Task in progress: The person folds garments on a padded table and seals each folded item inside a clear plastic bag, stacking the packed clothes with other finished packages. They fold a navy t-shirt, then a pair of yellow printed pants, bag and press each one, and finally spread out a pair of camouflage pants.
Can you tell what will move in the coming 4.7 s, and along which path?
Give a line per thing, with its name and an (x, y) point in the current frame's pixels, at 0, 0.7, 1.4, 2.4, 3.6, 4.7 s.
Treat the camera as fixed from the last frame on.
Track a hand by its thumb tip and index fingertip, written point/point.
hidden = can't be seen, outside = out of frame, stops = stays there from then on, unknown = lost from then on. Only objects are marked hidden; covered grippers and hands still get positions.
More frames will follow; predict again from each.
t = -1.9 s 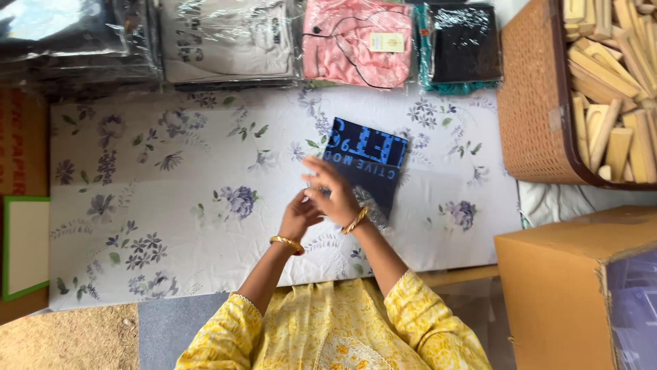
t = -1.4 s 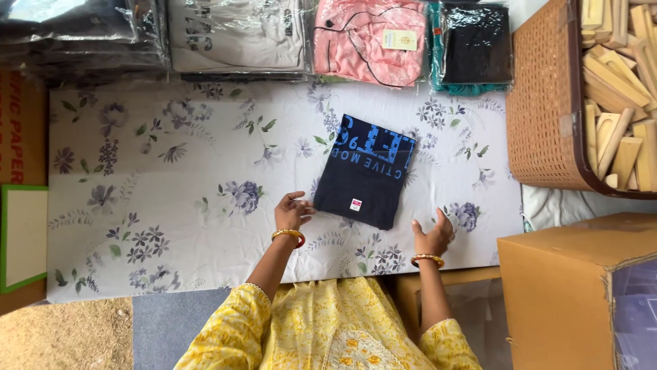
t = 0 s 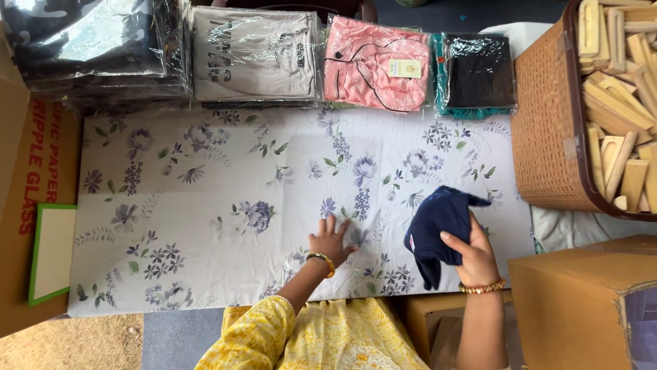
navy printed t-shirt: (441, 228) (327, 193) (336, 188) (364, 186) (302, 230) (322, 227)
clear plastic bag: (334, 195) (334, 195) (334, 195) (248, 182) (259, 194) (230, 200)
left hand: (357, 248)/(347, 218) (297, 216)/(300, 213) (318, 240)/(317, 210) (287, 211)/(284, 204) (276, 196)/(284, 191) (294, 220)/(307, 196)
right hand: (443, 234)/(449, 202) (357, 220)/(362, 205) (345, 215)/(351, 198) (391, 223)/(394, 202) (358, 246)/(334, 242) (347, 249)/(339, 229)

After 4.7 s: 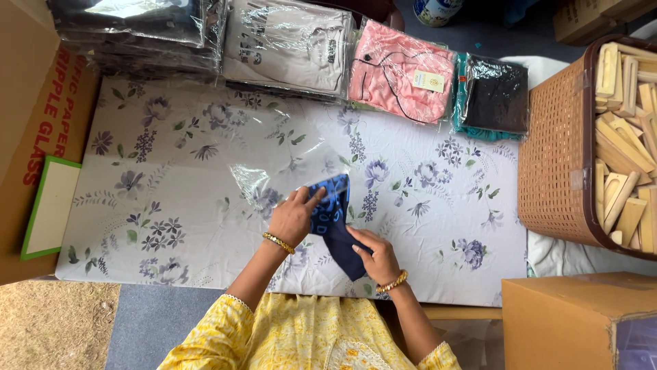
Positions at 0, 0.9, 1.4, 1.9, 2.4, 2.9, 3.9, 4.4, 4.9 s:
navy printed t-shirt: (334, 221) (329, 197) (318, 191) (319, 191) (319, 197) (318, 197) (304, 191) (293, 179) (288, 176)
clear plastic bag: (287, 170) (314, 184) (311, 190) (310, 188) (311, 189) (305, 192) (296, 189) (291, 177) (283, 176)
left hand: (307, 210)/(323, 188) (342, 244)/(364, 223) (349, 256)/(373, 240) (348, 258)/(370, 238) (355, 262)/(376, 241) (355, 260)/(366, 237) (341, 257)/(346, 232) (325, 259)/(325, 237) (313, 255)/(313, 234)
right hand: (354, 245)/(350, 225) (352, 231)/(347, 218) (342, 221)/(343, 206) (347, 221)/(351, 200) (323, 229)/(316, 212) (294, 226)/(293, 201) (303, 224)/(298, 192) (295, 230)/(290, 199) (290, 225)/(285, 197)

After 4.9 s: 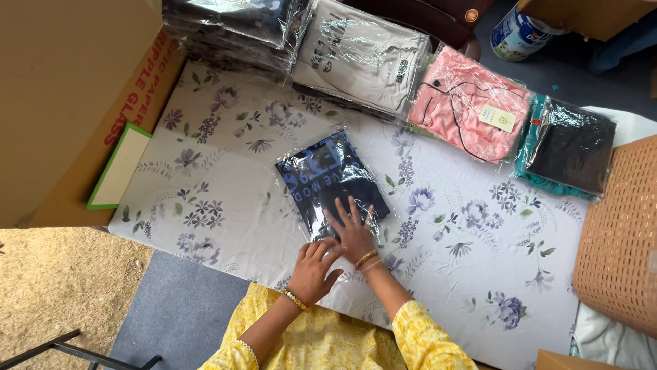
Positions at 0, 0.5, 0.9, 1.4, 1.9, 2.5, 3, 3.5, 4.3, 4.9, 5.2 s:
navy printed t-shirt: (332, 187) (329, 179) (326, 176) (362, 196) (367, 188) (367, 199) (373, 203) (370, 211) (569, 161) (570, 151) (571, 149)
clear plastic bag: (332, 190) (331, 185) (326, 178) (361, 197) (367, 189) (367, 200) (373, 204) (370, 211) (569, 161) (570, 151) (571, 149)
left hand: (340, 271)/(344, 250) (316, 253)/(312, 240) (319, 238)/(313, 246) (317, 246)/(312, 247) (312, 229)/(310, 229) (318, 226)/(310, 220) (321, 238)/(317, 221) (325, 256)/(321, 236) (349, 215)/(354, 223) (343, 218)/(346, 231) (344, 219)/(347, 231)
right hand: (323, 235)/(325, 207) (388, 238)/(388, 228) (384, 202)/(392, 200) (394, 251)/(395, 255) (402, 241)/(403, 248) (393, 241)/(402, 238) (402, 257)/(422, 258) (371, 243)/(382, 250) (535, 220)/(540, 219) (537, 186)/(536, 192) (549, 199)/(562, 216)

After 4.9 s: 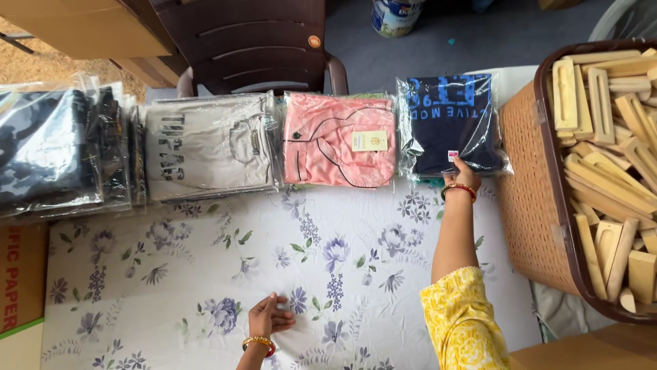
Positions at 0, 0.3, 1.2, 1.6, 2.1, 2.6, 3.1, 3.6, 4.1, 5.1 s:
navy printed t-shirt: (452, 125) (443, 164) stops
clear plastic bag: (452, 125) (443, 164) stops
left hand: (272, 293)/(284, 301) (273, 293)/(284, 301) (272, 292)/(283, 301) (270, 293)/(281, 302) (267, 297)/(278, 306) (272, 285)/(282, 291) outside/(25, 356) outside outside unknown
right hand: (455, 159)/(459, 163) (467, 171)/(490, 181) (429, 151)/(452, 123) (415, 134)/(438, 104) (408, 145)/(426, 115) (391, 203)/(402, 182) (296, 332)/(299, 303) (283, 331)/(281, 298) (274, 334)/(273, 300) (264, 332)/(263, 297)

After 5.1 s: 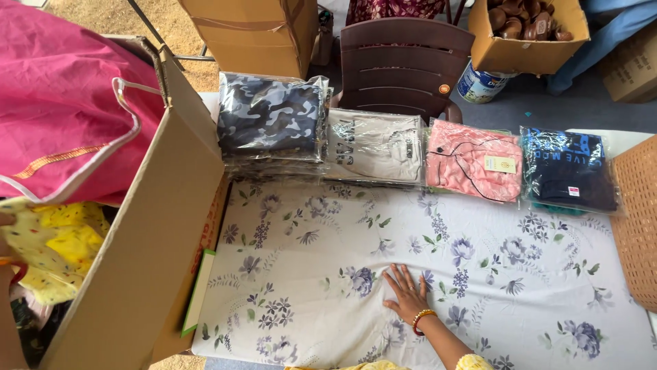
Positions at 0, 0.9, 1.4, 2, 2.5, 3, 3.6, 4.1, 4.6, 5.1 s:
yellow printed pants: hidden (478, 230) (488, 233) (450, 244) (444, 241) (458, 253) (464, 296) (465, 254) (434, 267) (429, 267)
right hand: (384, 303)/(384, 273) (419, 288)/(416, 272) (654, 259)/(656, 254) (487, 289)/(496, 265) (451, 278)/(456, 258) (476, 280)/(480, 271) (432, 275)/(427, 254) (552, 200)/(582, 184) (479, 326)/(474, 320) (543, 288)/(557, 272)

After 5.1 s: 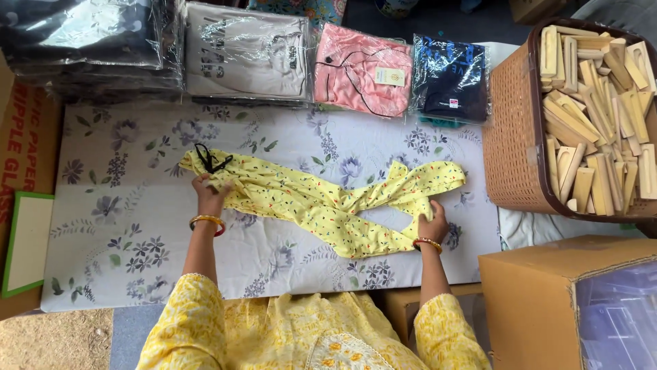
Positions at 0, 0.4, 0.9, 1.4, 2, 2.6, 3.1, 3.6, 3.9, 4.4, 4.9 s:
yellow printed pants: (318, 206) (306, 216) (310, 234) (307, 229) (306, 188) (295, 205) (299, 191) (301, 192) (309, 189) (295, 198) (289, 201)
left hand: (227, 182)/(211, 176) (177, 224)/(171, 204) (202, 185)/(200, 171) (203, 186)/(183, 183) (176, 147)/(165, 132) (212, 221)/(196, 221) (188, 244)/(173, 242) (183, 256)/(174, 246) (203, 195)/(192, 186) (190, 168)/(177, 160) (174, 180)/(170, 173)
right hand: (420, 217)/(433, 203) (457, 242)/(469, 236) (464, 184)/(468, 179) (443, 186)/(452, 182) (515, 159)/(522, 151) (436, 225)/(447, 224) (476, 217)/(486, 210) (377, 229)/(375, 221) (385, 221)/(383, 217) (381, 179)/(372, 170) (374, 177)/(375, 172)

